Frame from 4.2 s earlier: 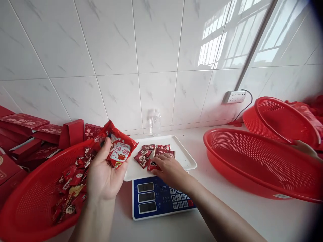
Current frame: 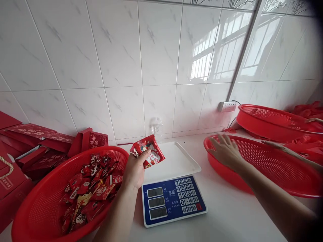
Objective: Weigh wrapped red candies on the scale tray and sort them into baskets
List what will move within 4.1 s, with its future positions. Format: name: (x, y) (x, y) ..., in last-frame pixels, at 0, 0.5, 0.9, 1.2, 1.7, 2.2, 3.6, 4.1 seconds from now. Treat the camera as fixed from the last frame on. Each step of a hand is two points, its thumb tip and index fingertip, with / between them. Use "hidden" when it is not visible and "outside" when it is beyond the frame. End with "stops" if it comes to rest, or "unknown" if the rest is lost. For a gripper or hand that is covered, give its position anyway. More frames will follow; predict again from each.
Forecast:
large red cartoon-print packet: (150, 152) (163, 149) (166, 146) (177, 154) stops
small maroon packet with white emblem: hidden (146, 153) (144, 151) (142, 154) (156, 153) (156, 154) (160, 158) (160, 158)
left hand: (154, 148)/(149, 142) (159, 152)/(158, 150) (152, 146)/(148, 146) (140, 143)/(145, 147) (152, 146)/(157, 150) (157, 150)/(154, 148) (122, 175)/(119, 175) (113, 171)/(110, 168)
right hand: (206, 146)/(205, 139) (164, 140)/(160, 147) (165, 145)/(162, 146) (170, 150)/(169, 143) (156, 156)/(157, 164) (158, 158)/(158, 164) (167, 162)/(160, 158) (166, 163)/(159, 158)

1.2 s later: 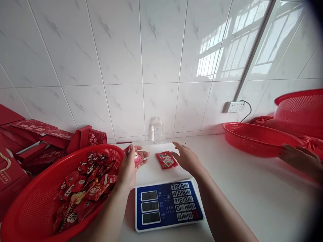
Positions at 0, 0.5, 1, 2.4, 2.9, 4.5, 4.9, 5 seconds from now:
small maroon packet with white emblem: (135, 155) (151, 156) (150, 156) (155, 160) stops
red packet with gold ends: hidden hidden hidden hidden (93, 176) (149, 179) (155, 183) (155, 183)
left hand: (134, 144)/(141, 148) (146, 148)/(152, 152) (152, 152)/(149, 150) (114, 176)/(112, 176) (105, 171)/(103, 168) (154, 183)/(167, 179) (133, 182)/(153, 192) (133, 182)/(154, 192)
right hand: (168, 152)/(167, 144) (150, 159)/(152, 167) (153, 161)/(153, 167) (163, 165)/(157, 159) (162, 166)/(156, 159) (164, 180)/(165, 195) (165, 181)/(171, 205) (165, 182)/(174, 206)

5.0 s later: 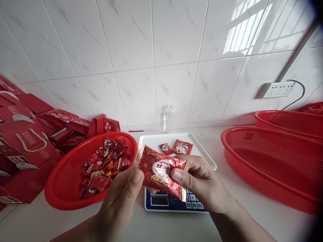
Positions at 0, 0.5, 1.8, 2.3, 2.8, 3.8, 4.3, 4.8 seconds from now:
red packet with gold ends: (160, 172) (161, 172) (171, 149) (166, 154) (172, 159) (175, 159) stops
left hand: (138, 168)/(160, 180) (138, 168)/(158, 181) (113, 168)/(115, 165) (109, 182)/(107, 183) unknown
right hand: (170, 173)/(180, 197) (167, 172)/(174, 199) (170, 147)/(172, 152) (168, 151)/(169, 154) (178, 153)/(171, 156) (172, 158)/(167, 154) stops

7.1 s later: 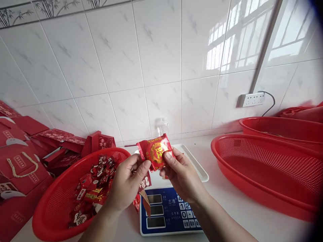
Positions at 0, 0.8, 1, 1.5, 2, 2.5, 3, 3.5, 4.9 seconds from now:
shiny red packet with gold seal: (156, 152) (145, 156) (142, 156) (163, 152) (165, 207) (171, 210) (167, 184) (151, 202) (161, 191)
long gold packet: (146, 203) (139, 200) (136, 201) (144, 197) (142, 187) (145, 192) (151, 174) (145, 172) (145, 172)
maroon packet with white flower: (145, 182) (138, 181) (134, 183) (139, 176) (129, 167) (126, 170) (125, 169) (138, 173) (147, 173)
small bright red snack packet: (137, 202) (128, 202) (125, 203) (131, 193) (125, 187) (123, 188) (123, 187) (132, 191) hidden
left hand: (150, 161)/(147, 171) (133, 156)/(134, 175) (130, 157)/(132, 176) (128, 150)/(132, 164) (114, 148)/(117, 157) (108, 149)/(116, 161) (112, 150)/(113, 156) (130, 149)/(131, 160) (147, 156)/(148, 153)
right hand: (163, 152)/(159, 153) (158, 161)/(159, 140) (153, 175)/(149, 153) (169, 154)/(166, 147) (139, 180)/(141, 178) (145, 189)/(148, 189) (157, 166)/(155, 162) (143, 177)/(140, 177) (152, 159)/(149, 159)

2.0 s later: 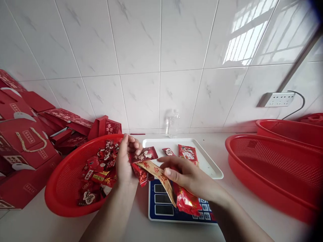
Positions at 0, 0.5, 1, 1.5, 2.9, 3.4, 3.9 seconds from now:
shiny red packet with gold seal: (188, 201) (194, 205) (180, 176) (172, 194) (183, 184) (182, 166) (116, 132)
long gold packet: (160, 177) (162, 182) (163, 164) (162, 161) stops
maroon packet with white flower: (145, 155) (145, 158) (139, 157) (156, 162) (167, 163) (189, 148) (181, 164)
small bright red snack packet: (141, 175) (142, 176) (138, 174) (151, 180) hidden (184, 193) (120, 148)
left hand: (128, 133)/(132, 143) (126, 133)/(134, 147) (125, 135)/(128, 141) (149, 136)/(148, 148) (169, 146)/(166, 143) (196, 169)/(187, 151) (112, 132)/(115, 123)
right hand: (160, 170)/(157, 167) (163, 179)/(165, 180) (170, 157)/(167, 152) (163, 167)/(158, 167) (174, 149)/(167, 149) (195, 140)/(188, 132) (181, 173)/(176, 164)

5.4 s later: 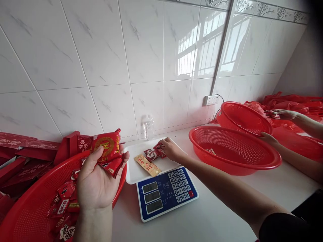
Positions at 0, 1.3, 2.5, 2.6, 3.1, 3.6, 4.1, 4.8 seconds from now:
small maroon packet with white emblem: (150, 155) (152, 155) (163, 141) (164, 140) (188, 142) (214, 144) stops
shiny red packet with gold seal: (106, 146) (99, 152) (103, 151) (102, 152) (108, 153) (111, 153) (121, 148) (131, 151)
long gold packet: (147, 165) (147, 165) (147, 165) (147, 165) (147, 165) (138, 160) (156, 159) (179, 135)
small bright red snack packet: (113, 166) (109, 174) (112, 174) (112, 174) (116, 177) (118, 177) (126, 167) (134, 169)
left hand: (102, 147)/(107, 138) (95, 150)/(96, 143) (100, 150)/(102, 143) (99, 150)/(101, 142) (106, 151)/(107, 144) (111, 151)/(112, 146) (122, 146)/(124, 140) (133, 148)/(130, 146)
right hand: (160, 147)/(159, 144) (158, 157)/(153, 151) (153, 151)/(152, 149) (166, 142)/(163, 142) (169, 149)/(168, 143) (146, 164)/(144, 161) (151, 150)/(140, 149) (177, 123)/(171, 129)

